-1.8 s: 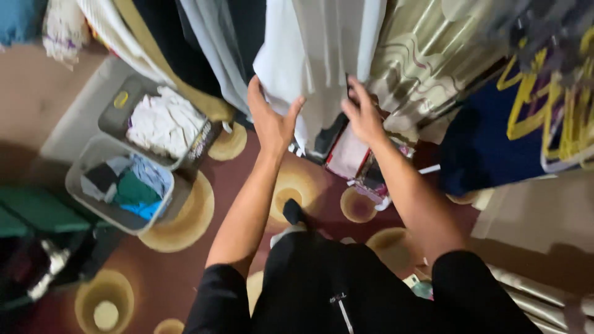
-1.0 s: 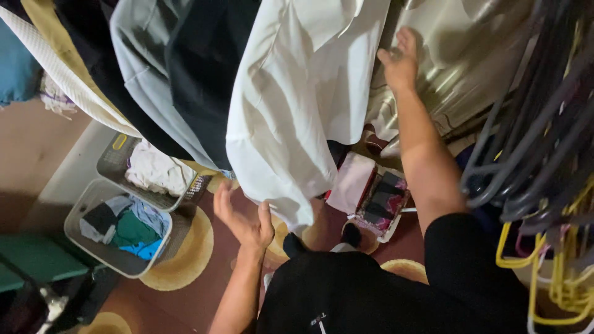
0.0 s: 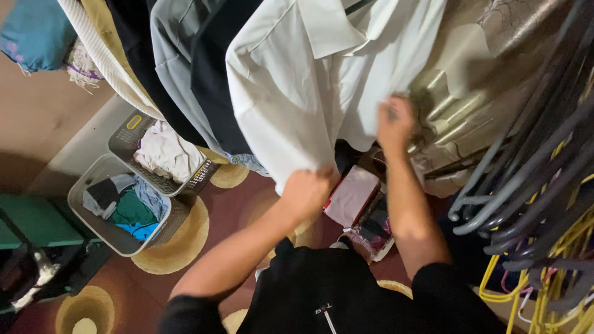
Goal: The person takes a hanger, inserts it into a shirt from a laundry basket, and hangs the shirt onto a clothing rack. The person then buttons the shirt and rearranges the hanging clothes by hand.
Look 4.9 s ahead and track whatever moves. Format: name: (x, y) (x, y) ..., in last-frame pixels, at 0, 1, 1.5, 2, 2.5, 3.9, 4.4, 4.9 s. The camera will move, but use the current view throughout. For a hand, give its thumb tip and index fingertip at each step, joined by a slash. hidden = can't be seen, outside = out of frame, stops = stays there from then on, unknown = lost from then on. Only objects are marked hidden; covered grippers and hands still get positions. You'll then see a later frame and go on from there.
white collared shirt: (320, 83) (293, 91) (238, 49) (221, 54) outside stops
black shirt with blue patterned collar: (213, 79) (197, 41) outside stops
light gray shirt: (176, 79) (176, 79) (176, 79) (145, 41) outside stops
white knit sweater: (100, 56) (100, 56) (100, 56) (100, 56) (100, 56) outside outside outside
plain white shirt: hidden hidden outside outside outside outside outside (109, 5)
black shirt: hidden (99, 42) outside outside outside outside stops
left hand: (324, 187)/(325, 180) (246, 36)/outside outside outside outside outside outside outside
right hand: (383, 106)/(388, 101) (345, 25)/outside outside outside outside outside outside outside

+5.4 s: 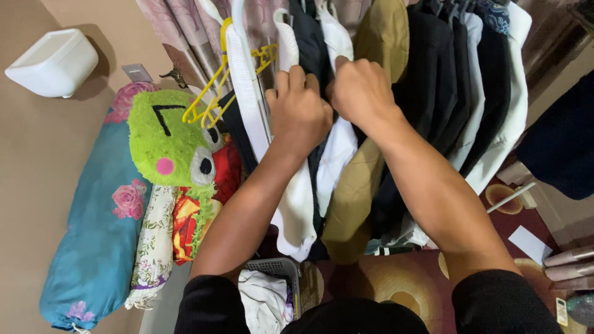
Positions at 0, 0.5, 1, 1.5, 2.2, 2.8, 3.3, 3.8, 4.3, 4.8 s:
light gray shirt: (473, 102) (473, 102) (473, 102) (473, 102) (473, 102) (473, 102) (473, 102) (473, 102) (473, 102) (436, 117)
khaki shirt: (364, 162) (367, 150) (352, 155) (346, 157) (338, 170) (341, 180) stops
white knit sweater: (295, 176) (297, 195) (278, 131) stops
charcoal jacket: (314, 60) (308, 66) (289, 88) stops
plain white shirt: (339, 139) (332, 157) (327, 127) (319, 70) stops
black shirt: (422, 93) (422, 93) (422, 93) (422, 93) (366, 143) (360, 116) (355, 129) (349, 69) stops
black shirt: (444, 97) (444, 97) (444, 97) (424, 142) (424, 91) (402, 116) (381, 137) (382, 143) (380, 152) (382, 63)
black shirt: (459, 102) (459, 102) (459, 102) (459, 102) (459, 102) (459, 102) (459, 102) (422, 115) (400, 143) (398, 144)
left hand: (320, 102)/(314, 87) (332, 118)/(316, 82) (340, 136)/(332, 91) (343, 134)/(342, 91) (349, 121)/(341, 82) (372, 129)/(347, 74) (361, 135)/(348, 78) (387, 117)/(378, 78) (372, 115)/(378, 77) (380, 119)/(395, 81)
right hand: (335, 84)/(343, 74) (374, 70)/(393, 58) (338, 88)/(349, 79) (414, 71)/(442, 55) (348, 78)/(359, 78) (411, 86)/(437, 78) (362, 87)/(374, 77) (435, 88)/(457, 87) (384, 88)/(392, 83) (434, 79)/(442, 77)

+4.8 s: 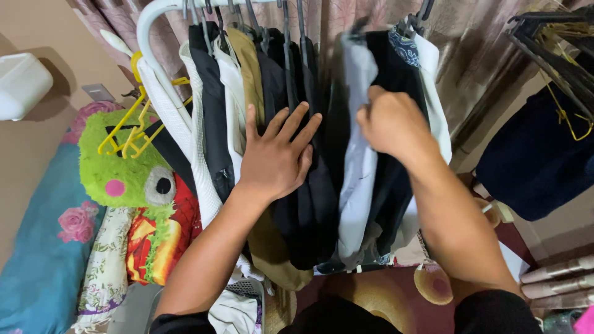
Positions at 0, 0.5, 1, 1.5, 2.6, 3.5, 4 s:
white collared shirt: (436, 121) (436, 121) (436, 121) (400, 140) (394, 122) outside outside
black shirt with blue patterned collar: (394, 167) (394, 167) (367, 161) (358, 132) stops
light gray shirt: (357, 148) (335, 182) stops
black shirt: (317, 176) (315, 170) (308, 202) (308, 202) (308, 202) hidden hidden
left hand: (306, 149)/(317, 115) (306, 151)/(313, 114) (344, 159)/(335, 114) (336, 158)/(326, 112) (406, 199)/(408, 151) outside outside/(593, 89)
right hand: (361, 109)/(371, 107) (351, 114)/(363, 97) (362, 111)/(374, 104) (404, 93)/(430, 82) (406, 158)/(417, 138) outside outside

